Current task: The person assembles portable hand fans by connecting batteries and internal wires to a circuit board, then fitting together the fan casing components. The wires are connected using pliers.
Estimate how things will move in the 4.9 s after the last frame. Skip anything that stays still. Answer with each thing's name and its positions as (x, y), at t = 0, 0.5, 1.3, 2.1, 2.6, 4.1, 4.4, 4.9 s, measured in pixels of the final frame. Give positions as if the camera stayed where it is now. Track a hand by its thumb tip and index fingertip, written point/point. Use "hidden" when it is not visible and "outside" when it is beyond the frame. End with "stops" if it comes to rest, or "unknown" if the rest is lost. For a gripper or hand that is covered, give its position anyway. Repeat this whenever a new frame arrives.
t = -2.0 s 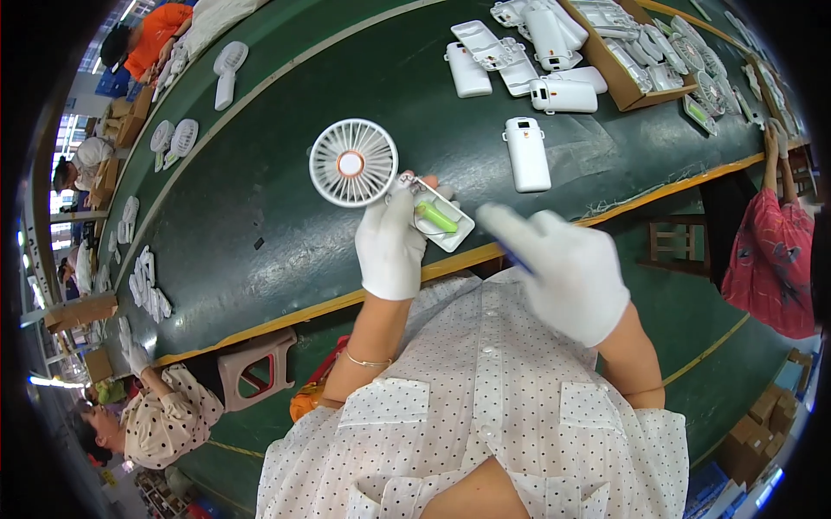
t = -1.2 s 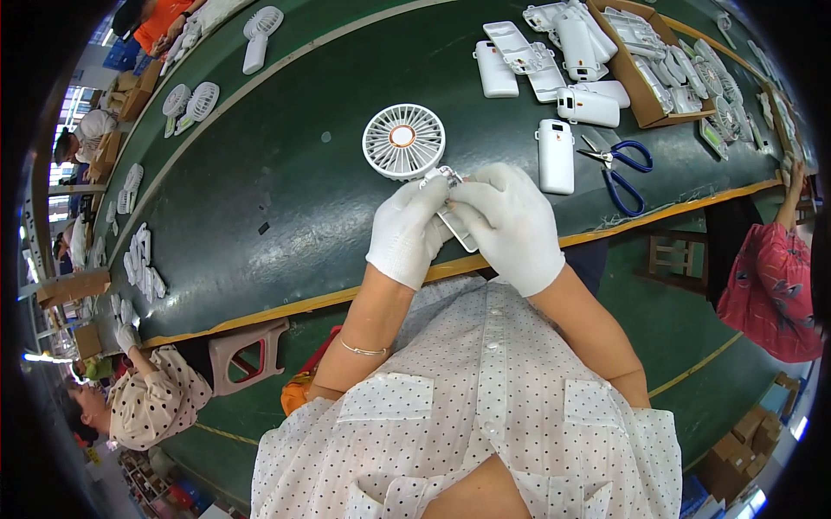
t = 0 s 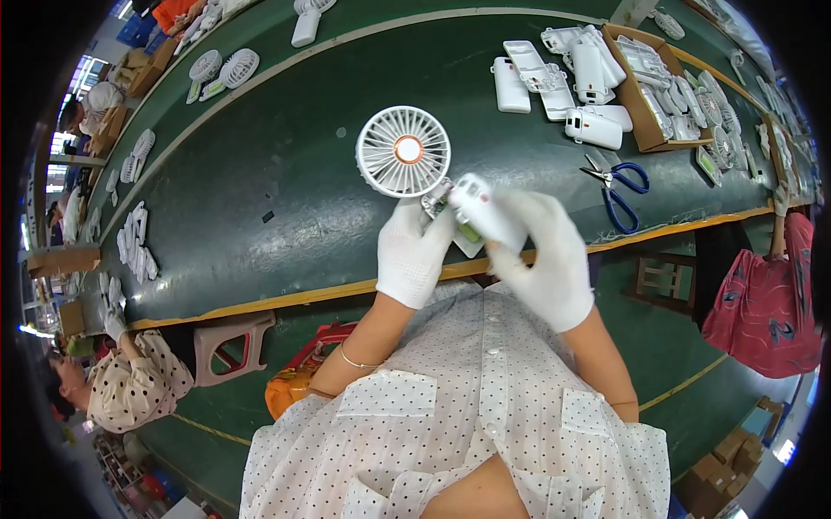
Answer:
white handheld fan: (423, 179) (438, 183) (448, 182) outside outside stops
white plastic handle cover: (487, 214) (482, 215) (483, 227) (400, 12) outside stops
white handheld fan: (232, 74) (232, 74) (232, 74) (232, 74) (278, 28) (593, 184) (659, 189) (584, 173)
left hand: (445, 211)/(440, 192) (451, 217)/(451, 177) (464, 229)/(471, 191) (443, 26)/(434, 30) (327, 46)/(298, 21) (519, 278)/(534, 240) (457, 181)/(496, 177) (526, 264)/(529, 240)
right hand: (503, 243)/(504, 195) (479, 251)/(467, 214) (475, 254)/(477, 251) (495, 221)/(463, 224) (490, 228)/(457, 233) (592, 178)/(536, 142) (602, 198)/(572, 143) (569, 171)/(535, 142)

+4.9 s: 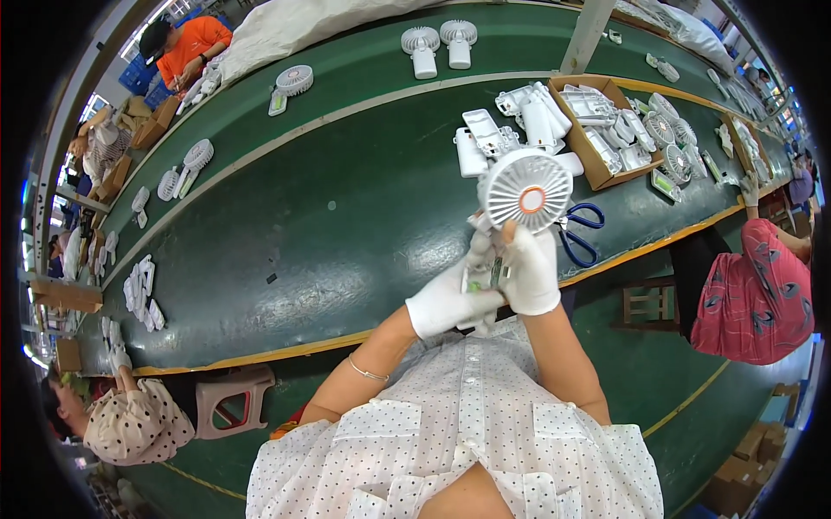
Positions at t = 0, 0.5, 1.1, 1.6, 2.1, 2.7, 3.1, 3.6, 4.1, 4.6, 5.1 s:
white handheld fan: (513, 221) (484, 236) (447, 227) (462, 232) (466, 232) (462, 232) (456, 232) (458, 233) (455, 228) (446, 241) (385, 223)
left hand: (496, 305)/(498, 285) (460, 248)/(468, 241) (452, 242)/(468, 242) (461, 258)/(470, 240) (463, 259)/(472, 243) (464, 250)/(479, 247) (453, 226)/(480, 248) (467, 253)/(476, 250) (463, 248)/(472, 247) (467, 229)/(485, 239) (417, 219)/(429, 213)
right hand: (514, 220)/(491, 200) (489, 247)/(483, 221) (496, 262)/(485, 242) (480, 270)/(464, 251) (481, 270)/(467, 251) (484, 251)/(475, 231) (491, 251)/(484, 235) (488, 259)/(472, 243) (480, 265)/(463, 245) (483, 258)/(475, 251) (443, 272)/(440, 221)

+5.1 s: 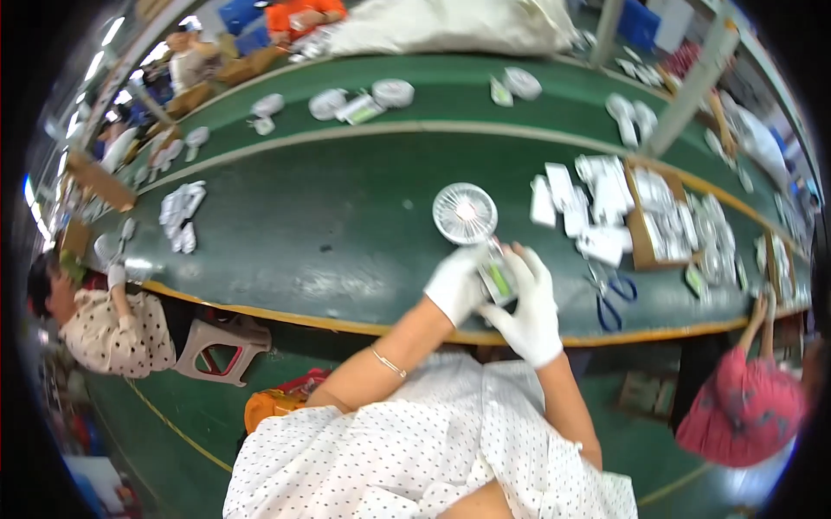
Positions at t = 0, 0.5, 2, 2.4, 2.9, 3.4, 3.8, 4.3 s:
white handheld fan: (476, 239) (483, 242) (487, 246) (493, 243) (484, 213) (472, 194) (483, 201) (463, 205)
white plastic handle cover: (610, 236) (610, 236) (610, 236) (610, 236) (609, 253) (526, 235) (491, 229) (478, 236)
left hand: (487, 247)/(498, 247) (487, 246)/(501, 244) (494, 257)/(507, 249) (499, 266)/(507, 253) (504, 242)/(505, 230) (487, 220)/(491, 211) (487, 240)/(497, 217) (486, 227)/(490, 213)
right hand: (494, 301)/(510, 256) (491, 295)/(504, 262) (507, 273)/(506, 263) (540, 284)/(540, 266) (602, 272)/(605, 245) (531, 257)/(541, 221) (497, 251)/(508, 221) (497, 263)/(498, 237)

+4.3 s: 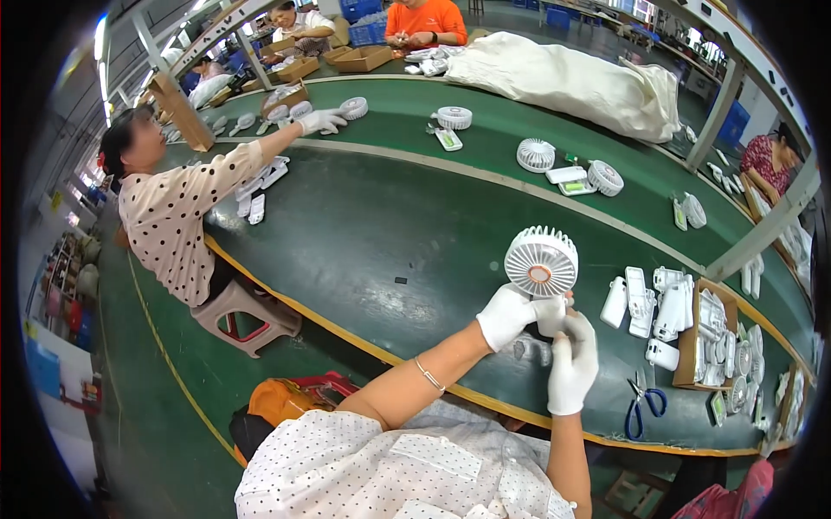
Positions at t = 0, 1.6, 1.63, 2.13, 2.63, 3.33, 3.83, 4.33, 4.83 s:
white handheld fan: (544, 279) (464, 126) (458, 117) (478, 121) stops
white plastic handle cover: (551, 315) (445, 139) (446, 139) (470, 131) stops
white handheld fan: (451, 125) (451, 125) (451, 125) (513, 128) (554, 311) (634, 345) (580, 346) (562, 328) (568, 341)
left hand: (557, 304)/(563, 291) (441, 148)/(425, 149) (437, 136)/(418, 132) (487, 147)/(469, 136) (518, 340)/(540, 321) (564, 346)/(578, 321) (567, 368)/(567, 363) (558, 334)/(560, 344) (555, 356)/(564, 356)
right hand: (553, 340)/(562, 315) (524, 361)/(506, 350) (523, 362)/(505, 350) (521, 364)/(506, 352) (574, 320)/(532, 313) (654, 356)/(638, 325) (591, 332)/(578, 324) (576, 373)/(582, 346) (561, 367)/(555, 350)

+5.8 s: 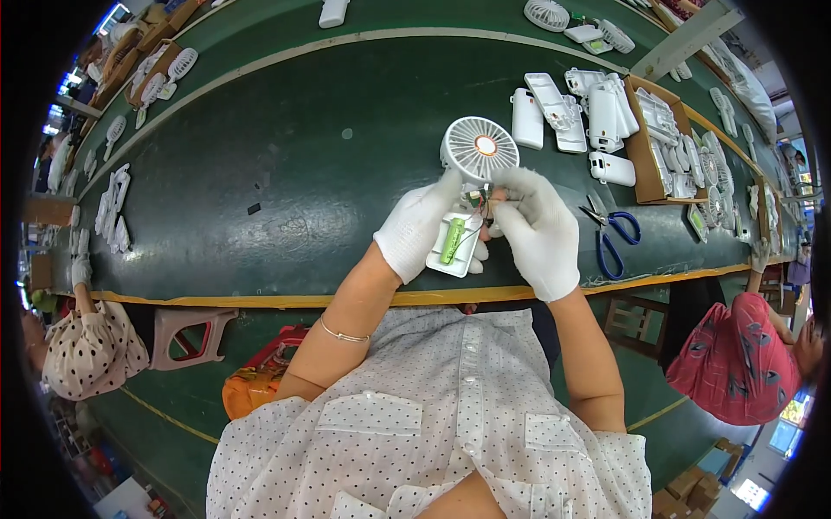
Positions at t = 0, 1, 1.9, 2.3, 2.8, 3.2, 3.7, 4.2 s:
white handheld fan: (470, 188) (465, 185) (465, 184) (473, 179) (477, 170) (456, 153) (482, 154) (465, 164)
white plastic handle cover: (612, 169) (612, 169) (612, 169) (612, 169) (612, 169) (598, 170) (493, 209) (480, 209)
left hand: (464, 184)/(484, 204) (459, 182)/(480, 202) (471, 216)/(469, 209) (460, 183)/(475, 198) (459, 204)/(473, 190) (460, 192)/(466, 169) (460, 201)/(470, 175) (450, 192)/(458, 171)
right hand: (497, 210)/(491, 181) (499, 212)/(476, 194) (482, 226)/(465, 206) (480, 234)/(464, 214) (548, 213)/(535, 182) (609, 184)/(608, 151) (487, 233)/(502, 179) (457, 247)/(472, 200)

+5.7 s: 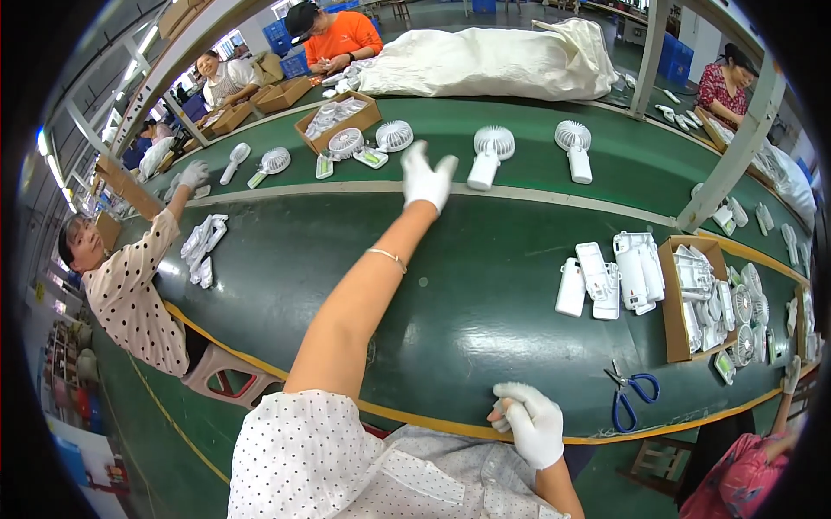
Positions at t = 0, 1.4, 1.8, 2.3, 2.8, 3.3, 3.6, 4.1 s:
white handheld fan: (387, 141) (488, 403) (580, 399) (525, 382) (511, 372) (508, 368) (508, 363) (510, 375)
left hand: (451, 161)/(421, 149) (481, 446)/(484, 439) (511, 422)/(516, 415) (519, 401)/(523, 378) (509, 371)/(519, 370) (507, 361)/(517, 362) (503, 355)/(513, 355) (517, 369)/(524, 367)
right hand: (513, 404)/(498, 392) (511, 383)/(495, 358) (608, 376)/(586, 356) (547, 376)/(543, 351) (538, 380)/(539, 354) (524, 404)/(526, 374) (515, 406)/(521, 367) (524, 389)/(520, 366)

